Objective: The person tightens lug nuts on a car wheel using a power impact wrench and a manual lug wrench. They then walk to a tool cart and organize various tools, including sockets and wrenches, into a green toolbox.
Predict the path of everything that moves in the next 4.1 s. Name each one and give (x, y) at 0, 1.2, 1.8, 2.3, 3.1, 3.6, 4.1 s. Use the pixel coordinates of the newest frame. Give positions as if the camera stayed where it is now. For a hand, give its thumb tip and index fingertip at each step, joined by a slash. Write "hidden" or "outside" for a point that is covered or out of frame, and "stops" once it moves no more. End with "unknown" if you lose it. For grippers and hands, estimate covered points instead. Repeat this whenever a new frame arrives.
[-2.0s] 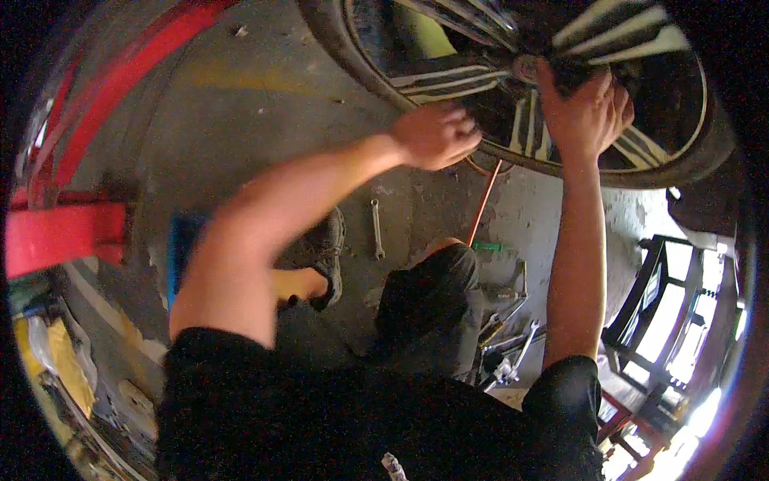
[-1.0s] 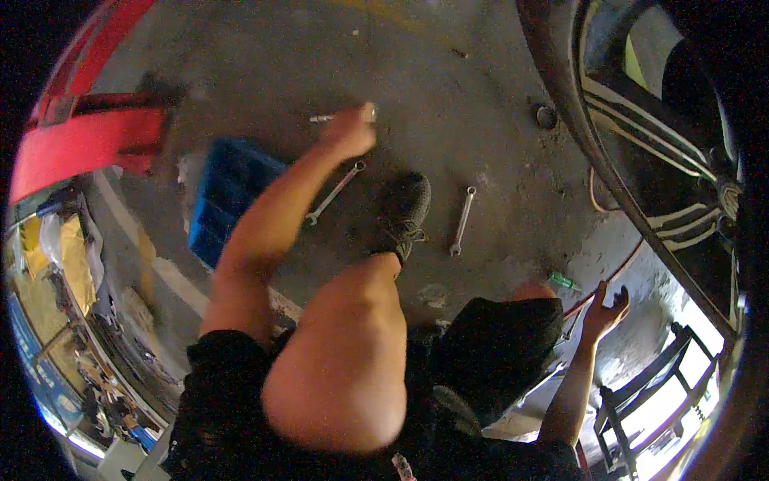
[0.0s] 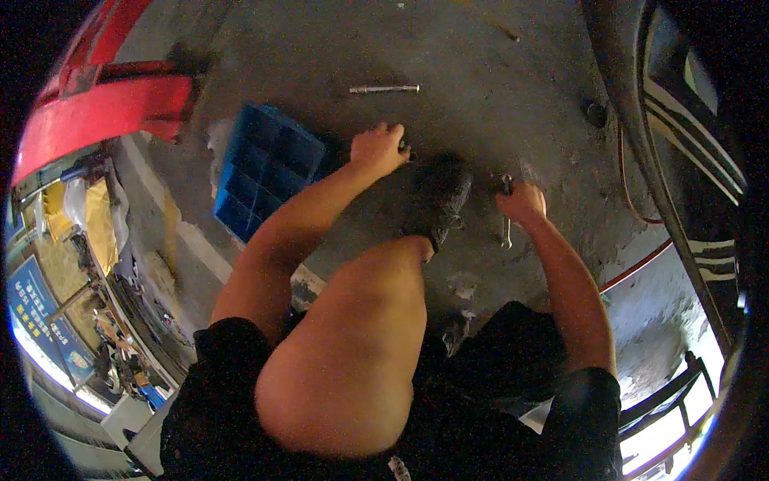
silver combination wrenches: (507, 213) (436, 98) (472, 134) (619, 319) (547, 430) outside hidden
chrome extension bar: (384, 89) (367, 89) (438, 110) (648, 309) (593, 443) outside hidden
handful of sockets: (400, 144) (345, 195) (301, 86) (305, 103) (561, 122) outside hidden
left hand: (406, 153)/(396, 134) (347, 187)/(327, 176) (323, 87)/(316, 94) (315, 72)/(306, 73) (575, 119)/(563, 108) outside unknown
right hand: (501, 196)/(510, 195) (401, 102)/(404, 92) (466, 149)/(477, 146) (598, 318)/(603, 301) (546, 415)/(551, 409) outside unknown

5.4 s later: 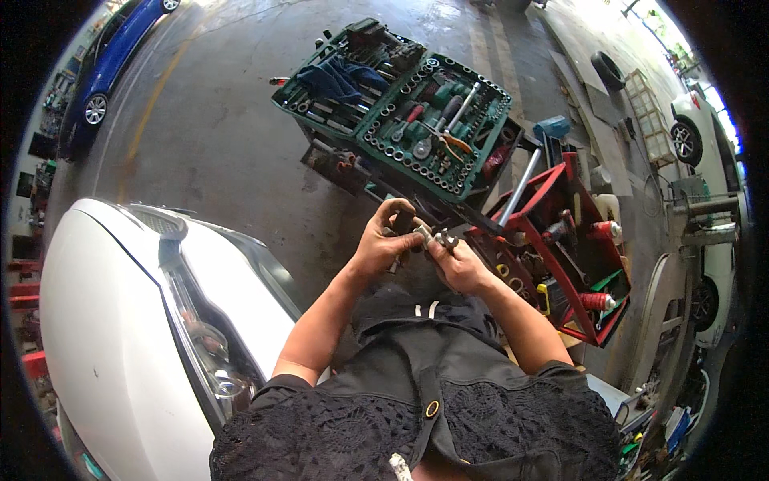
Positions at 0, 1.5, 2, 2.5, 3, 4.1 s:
silver combination wrenches: (445, 243) (482, 169) (500, 135) (476, 143) (474, 132) (471, 140)
chrome extension bar: (425, 232) (473, 165) (487, 142) (466, 119) (464, 134) (463, 134)
handful of sockets: (399, 225) (382, 122) stops
left hand: (420, 237)/(412, 210) (382, 128)/(387, 113) (379, 128)/(384, 114) stops
right hand: (430, 244)/(431, 259) (471, 159)/(466, 174) (489, 126)/(488, 141) (459, 141)/(461, 137) (467, 134)/(474, 133) (462, 142)/(473, 136)

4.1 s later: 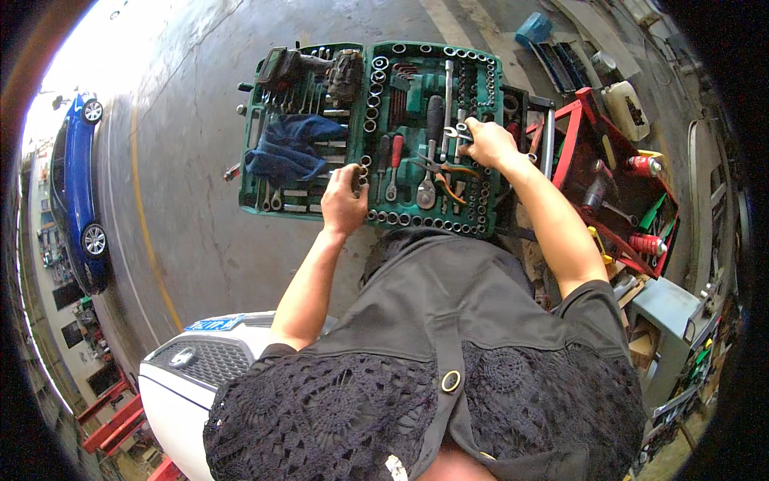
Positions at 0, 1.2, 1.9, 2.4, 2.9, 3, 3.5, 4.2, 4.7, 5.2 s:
silver combination wrenches: (471, 138) (414, 177) (422, 183) (435, 175) (477, 180) (479, 181) (474, 182) (466, 176) (463, 171) (454, 172)
handful of sockets: (358, 182) (366, 191) (373, 193) (372, 191) (354, 141) (363, 135) (368, 139) (367, 137) (355, 168) (367, 176)
left hand: (362, 186)/(356, 169) (380, 184)/(366, 168) (356, 160)/(384, 162) (363, 165)/(388, 158) (363, 141)/(356, 133) (369, 138)/(358, 130) (377, 144)/(362, 133) (379, 144)/(362, 130) (339, 140)/(364, 139) (353, 148)/(369, 147)
right hand: (462, 147)/(472, 132) (389, 197)/(401, 180) (398, 195)/(411, 184) (415, 183)/(417, 176) (456, 182)/(447, 171) (457, 184)/(451, 173) (456, 187)/(450, 178) (445, 183)/(449, 181) (445, 172)/(445, 176) (436, 174)/(429, 176)

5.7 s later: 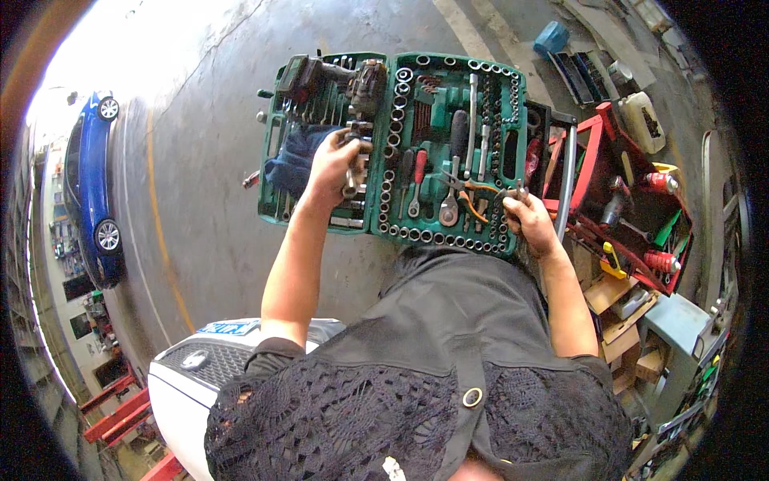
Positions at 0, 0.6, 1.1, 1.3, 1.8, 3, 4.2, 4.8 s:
silver combination wrenches: (519, 202) (524, 211) (520, 215) (522, 213) (524, 212) (492, 200) (573, 213) (563, 228)
handful of sockets: (353, 160) (355, 167) (389, 188) (396, 196) (359, 166) (472, 193) (459, 103) (401, 122)
left hand: (356, 142)/(359, 136) (340, 147)/(348, 145) (377, 177)/(383, 168) (394, 194)/(391, 179) (376, 163)/(366, 163) (482, 199)/(477, 187) (446, 84)/(460, 81) (406, 112)/(402, 106)
right hand: (506, 197)/(503, 199) (512, 203)/(508, 203) (520, 196)/(507, 197) (520, 190)/(505, 196) (510, 202)/(508, 198) (477, 207)/(486, 185) (571, 186)/(561, 187) (561, 203)/(555, 207)

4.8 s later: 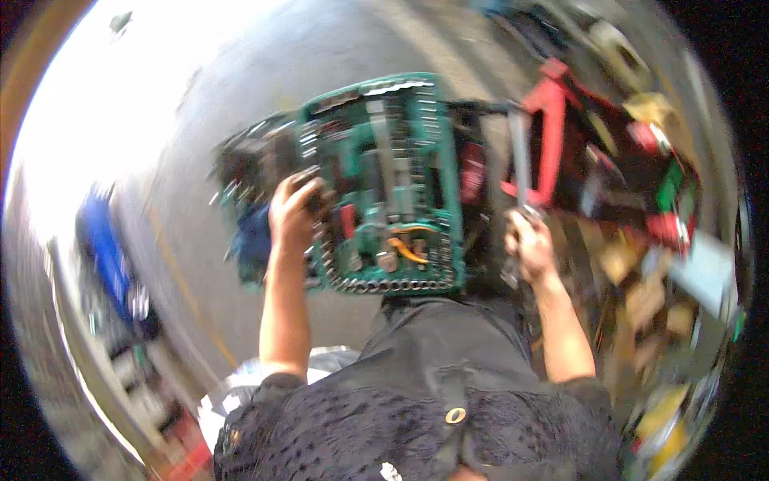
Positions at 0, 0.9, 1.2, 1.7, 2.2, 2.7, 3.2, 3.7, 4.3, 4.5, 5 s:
silver combination wrenches: (521, 240) (479, 391) (498, 377) (516, 329) (524, 325) (521, 308) (531, 319) (528, 313) (528, 337) (534, 344) (537, 317)
large chrome socket: hidden hidden hidden hidden hidden (523, 300) (536, 314) (532, 309) (534, 339) (541, 341) (544, 314)
chrome ratchet wrench: hidden hidden hidden (541, 293) (541, 293) (541, 293) (541, 293) (543, 293) (565, 322) (575, 321) (561, 312)
left hand: (311, 183)/(311, 173) (520, 297)/(518, 295) (552, 322)/(551, 318) (546, 293)/(546, 290) (548, 300)/(545, 295) (522, 301)/(523, 293) (516, 295)/(513, 285) (520, 282)/(522, 277) (535, 310)/(535, 307) (541, 309)/(540, 305) (526, 307)/(523, 297)
right hand: (514, 212)/(509, 219) (498, 402)/(496, 398) (517, 374)/(512, 374) (526, 325)/(522, 326) (540, 317)/(535, 314) (534, 306)/(530, 306) (540, 314)/(537, 312) (533, 311)/(531, 307) (536, 341)/(533, 337) (544, 344)/(540, 339) (546, 318)/(545, 311)

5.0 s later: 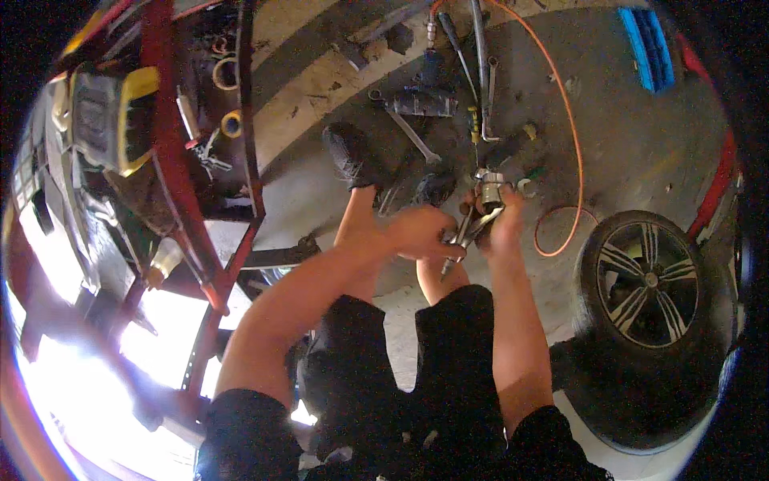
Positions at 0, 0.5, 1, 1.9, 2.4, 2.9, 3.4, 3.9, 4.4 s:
silver combination wrenches: (487, 219) (463, 220) (465, 242) outside outside outside outside outside outside
large chrome socket: (489, 189) (461, 201) (462, 223) outside outside outside outside outside outside
chrome ratchet wrench: (461, 231) (451, 196) (455, 241) outside outside outside outside outside hidden
pneumatic impact wrench: (423, 102) (423, 102) (400, 124) (378, 157) (378, 157) (378, 157) (378, 157) hidden hidden
small steel socket: hidden (373, 100) (380, 135) (316, 455) outside (217, 446) (226, 458) stops
left hand: (453, 249)/(438, 231) (363, 108)/(367, 101) (383, 145)/(372, 135) (330, 469)/(307, 456) outside (221, 450)/(219, 446) (228, 463)/(222, 456) outside outside
right hand: (501, 183)/(483, 177) (476, 199)/(450, 200) (470, 219)/(450, 219) outside outside outside outside outside outside

